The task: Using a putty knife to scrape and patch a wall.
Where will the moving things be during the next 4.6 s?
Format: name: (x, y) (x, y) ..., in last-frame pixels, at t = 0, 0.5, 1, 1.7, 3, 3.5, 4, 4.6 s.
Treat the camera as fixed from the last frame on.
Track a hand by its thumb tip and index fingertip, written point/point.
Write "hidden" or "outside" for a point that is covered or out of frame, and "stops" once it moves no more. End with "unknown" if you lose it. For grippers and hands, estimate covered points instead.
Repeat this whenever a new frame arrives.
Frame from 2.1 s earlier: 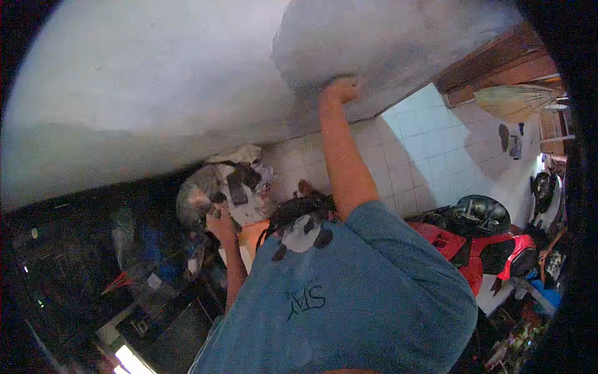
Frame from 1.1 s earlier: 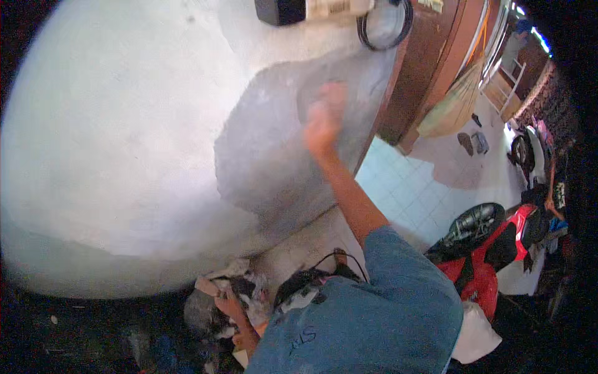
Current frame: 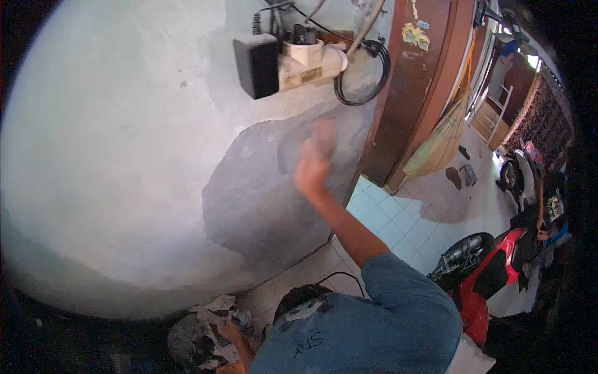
metal putty knife with green handle: (212, 319) (215, 318) (222, 351) (240, 364) (215, 357) (193, 355) (192, 351) (191, 365)
small folded piece of sandpaper: hidden hidden (330, 116) hidden (265, 191) (256, 205) (246, 219) hidden
left hand: (230, 315)/(223, 315) (227, 317)/(226, 316) (231, 344)/(233, 344) (247, 361)/(249, 361) (228, 363)/(230, 364) (209, 364)/(211, 365) (200, 358)/(202, 360) (204, 371)/(206, 373)
right hand: (312, 144)/(313, 129) (254, 178)/(256, 160) (302, 138)/(319, 119) (285, 174)/(282, 164) (252, 206)/(256, 197) (318, 186)/(319, 180) (236, 231)/(243, 216) (251, 236)/(263, 229)

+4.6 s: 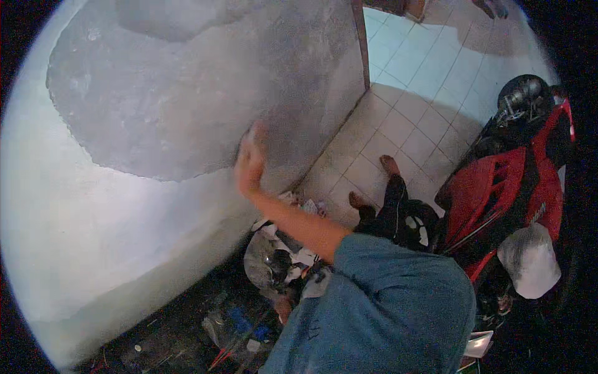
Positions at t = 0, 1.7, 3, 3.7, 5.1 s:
metal putty knife with green handle: (271, 293) (256, 252) (263, 178) (277, 160) (185, 134)
small folded piece of sandpaper: hidden (277, 204) (290, 158) (149, 292) (204, 240)
left hand: (284, 294)/(287, 295) (275, 253)/(274, 252) (282, 174)/(290, 168) (153, 304)/(151, 292) (203, 244)/(210, 241)
right hand: (251, 132)/(263, 114) (261, 207)/(263, 212) (327, 193)/(324, 186) (313, 178)/(310, 171) (216, 151)/(181, 126)

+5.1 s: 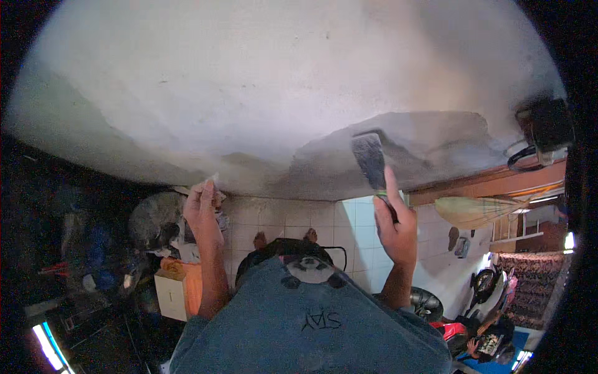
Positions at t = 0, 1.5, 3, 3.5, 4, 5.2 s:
metal putty knife with green handle: (373, 166) (364, 162) (398, 168) (413, 161) (431, 156) (444, 162)
small folded piece of sandpaper: (211, 180) (205, 189) (220, 179) (229, 184) (235, 178) (240, 182)
left hand: (208, 182)/(214, 187) (198, 190)/(202, 193) (217, 182)/(221, 181) (219, 182)/(223, 184) (229, 178)/(234, 181) (232, 177)/(236, 187)
right hand: (373, 197)/(382, 166) (365, 191)/(370, 163) (391, 198)/(393, 180) (409, 188)/(397, 202) (428, 184)/(418, 204) (443, 185)/(430, 205)

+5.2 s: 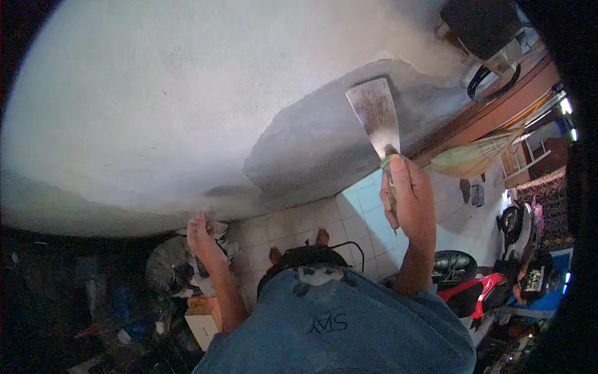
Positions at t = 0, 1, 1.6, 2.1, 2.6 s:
metal putty knife with green handle: (379, 126) (362, 100) (365, 119) (321, 71) (356, 155)
small folded piece of sandpaper: (206, 217) (207, 211) (200, 216) (208, 223) (189, 236)
left hand: (198, 215)/(204, 223) (200, 212)/(206, 214) (195, 218)/(202, 223) (201, 223)/(207, 230) (183, 239)/(188, 241)
right hand: (388, 152)/(383, 179) (374, 159)/(373, 157) (378, 154)/(376, 175) (354, 126)/(350, 133) (365, 192)/(364, 187)

